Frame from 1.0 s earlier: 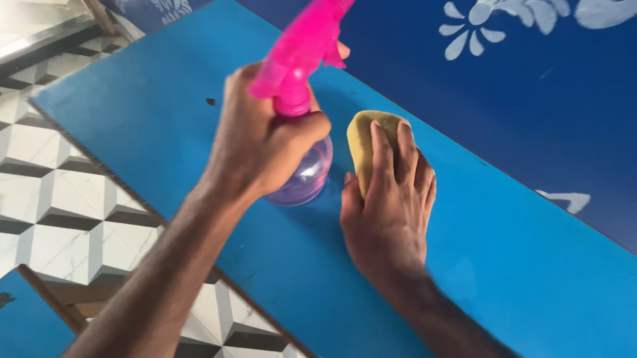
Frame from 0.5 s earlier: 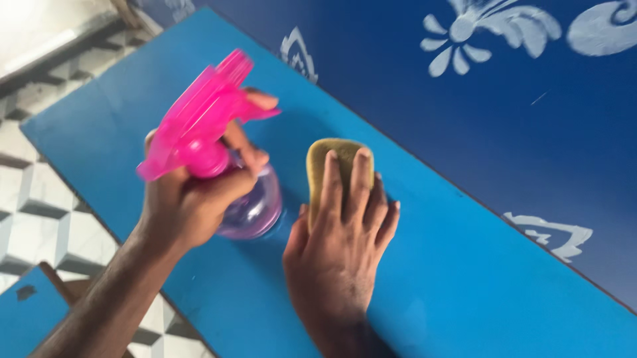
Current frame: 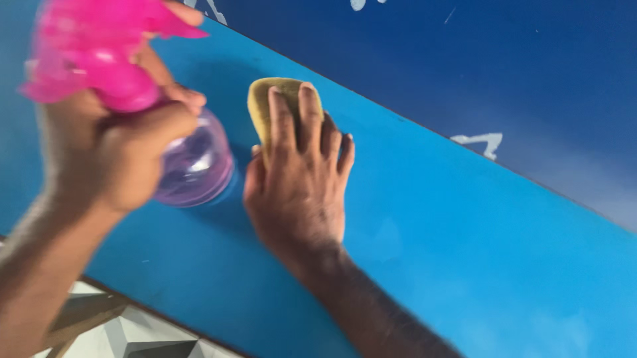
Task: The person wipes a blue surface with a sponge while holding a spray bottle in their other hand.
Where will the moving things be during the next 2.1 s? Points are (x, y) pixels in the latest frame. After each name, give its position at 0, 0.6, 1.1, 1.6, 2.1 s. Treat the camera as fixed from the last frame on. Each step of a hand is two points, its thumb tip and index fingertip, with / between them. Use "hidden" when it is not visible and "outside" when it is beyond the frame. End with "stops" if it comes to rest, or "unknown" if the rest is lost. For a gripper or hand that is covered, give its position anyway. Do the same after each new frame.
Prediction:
purple spray bottle with pink trigger: (137, 97) (255, 98) (67, 51) outside outside
yellow sponge: (284, 117) (313, 126) (325, 125) (246, 50) (187, 25)
left hand: (189, 107)/(184, 103) (269, 101)/(266, 11) (103, 54)/outside (9, 68)/outside (19, 66)/outside
right hand: (262, 156)/(283, 95) (302, 153)/(317, 94) (311, 148)/(334, 94) (234, 76)/(236, 24) (182, 58)/(183, 3)

